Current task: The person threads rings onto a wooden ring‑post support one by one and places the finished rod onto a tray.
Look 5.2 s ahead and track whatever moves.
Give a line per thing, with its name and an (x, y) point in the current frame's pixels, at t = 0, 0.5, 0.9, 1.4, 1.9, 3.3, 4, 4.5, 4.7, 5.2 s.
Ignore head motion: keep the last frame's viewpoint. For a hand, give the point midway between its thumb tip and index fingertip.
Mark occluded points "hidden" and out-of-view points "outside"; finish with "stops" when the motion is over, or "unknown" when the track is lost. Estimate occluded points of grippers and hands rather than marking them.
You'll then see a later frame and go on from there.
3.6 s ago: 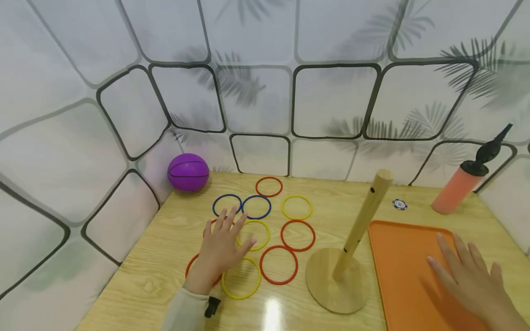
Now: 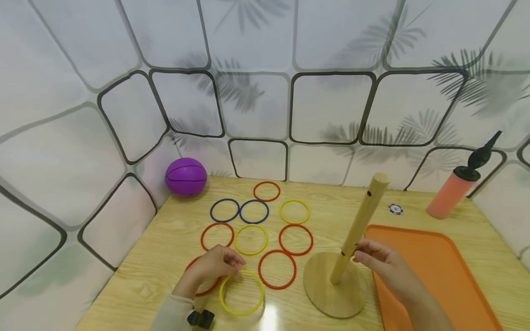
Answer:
yellow plastic ring: (242, 292) (250, 286) (260, 277) (266, 236) (284, 213) (359, 179) (349, 215) (338, 238) (336, 247) (335, 263)
left hand: (243, 269) (247, 261) (259, 250) (262, 215) (278, 191) (346, 153) (341, 186) (330, 212) (327, 221) (327, 239)
right hand: (352, 250) (353, 265) (351, 279) (351, 288) stops

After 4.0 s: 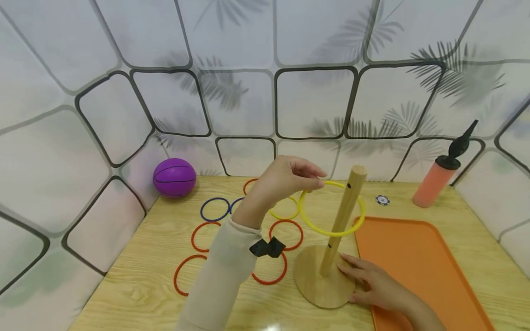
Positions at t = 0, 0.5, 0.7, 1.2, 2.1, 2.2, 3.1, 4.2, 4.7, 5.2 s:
yellow plastic ring: (332, 209) (323, 232) (322, 241) (323, 257) (315, 275) stops
left hand: (324, 181) (316, 206) (314, 215) (315, 233) (311, 251) (310, 252) (289, 241) (191, 258) (193, 263) (195, 274)

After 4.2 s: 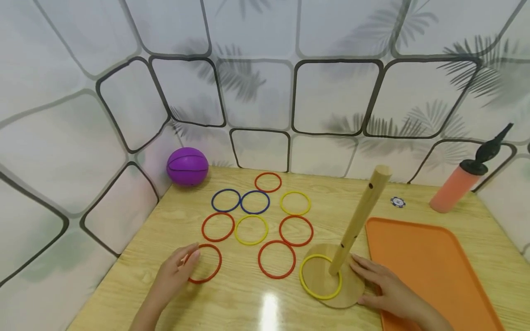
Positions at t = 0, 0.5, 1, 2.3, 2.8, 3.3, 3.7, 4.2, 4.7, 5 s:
red plastic ring: (203, 263) (203, 263) (203, 264) (274, 225) (293, 206) (313, 181) (342, 171) (364, 176) (364, 189) (358, 200)
left hand: (201, 248) (203, 253) (204, 264) (271, 221) (286, 202) (304, 178) (332, 168) (353, 173) (359, 189) (354, 200)

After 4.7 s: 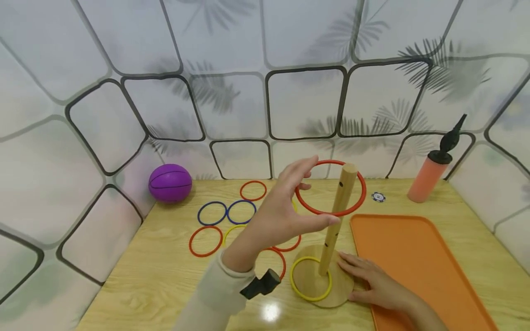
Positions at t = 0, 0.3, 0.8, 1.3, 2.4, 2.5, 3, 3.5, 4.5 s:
red plastic ring: (330, 188) (327, 199) (320, 234) (318, 257) (316, 272) (315, 271) (317, 275) stops
left hand: (327, 188) (325, 199) (319, 232) (317, 255) (314, 271) (314, 271) (311, 259) (285, 242) (210, 230)

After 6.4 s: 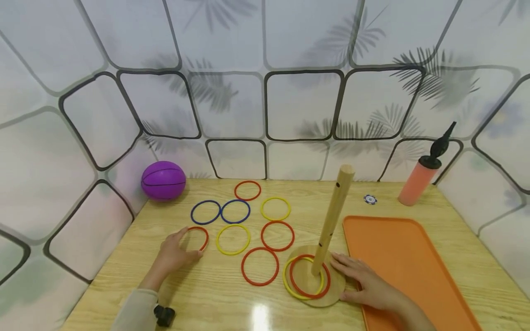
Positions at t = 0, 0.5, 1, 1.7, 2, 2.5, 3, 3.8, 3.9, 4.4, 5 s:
red plastic ring: (191, 242) (193, 238) (207, 228) (234, 210) (248, 197) (267, 174) (301, 159) (329, 175) (328, 181) (320, 202) (313, 232)
left hand: (194, 241) (193, 237) (207, 227) (233, 209) (246, 196) (266, 173) (296, 158) (323, 170) (322, 176) (316, 198) (309, 228)

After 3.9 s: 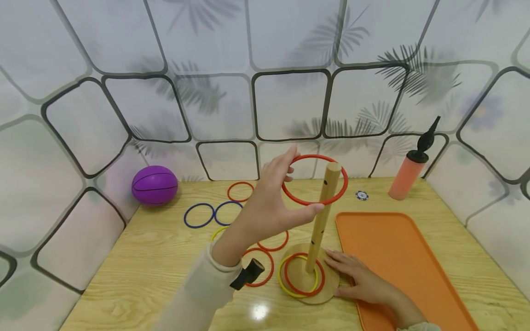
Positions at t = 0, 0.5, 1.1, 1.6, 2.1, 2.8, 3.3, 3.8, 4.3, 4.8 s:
red plastic ring: (314, 180) (308, 202) (304, 231) (301, 247) (301, 258) (299, 268) stops
left hand: (309, 176) (304, 198) (300, 228) (298, 244) (299, 254) (295, 264) (292, 265) (271, 245) (235, 227) (211, 214)

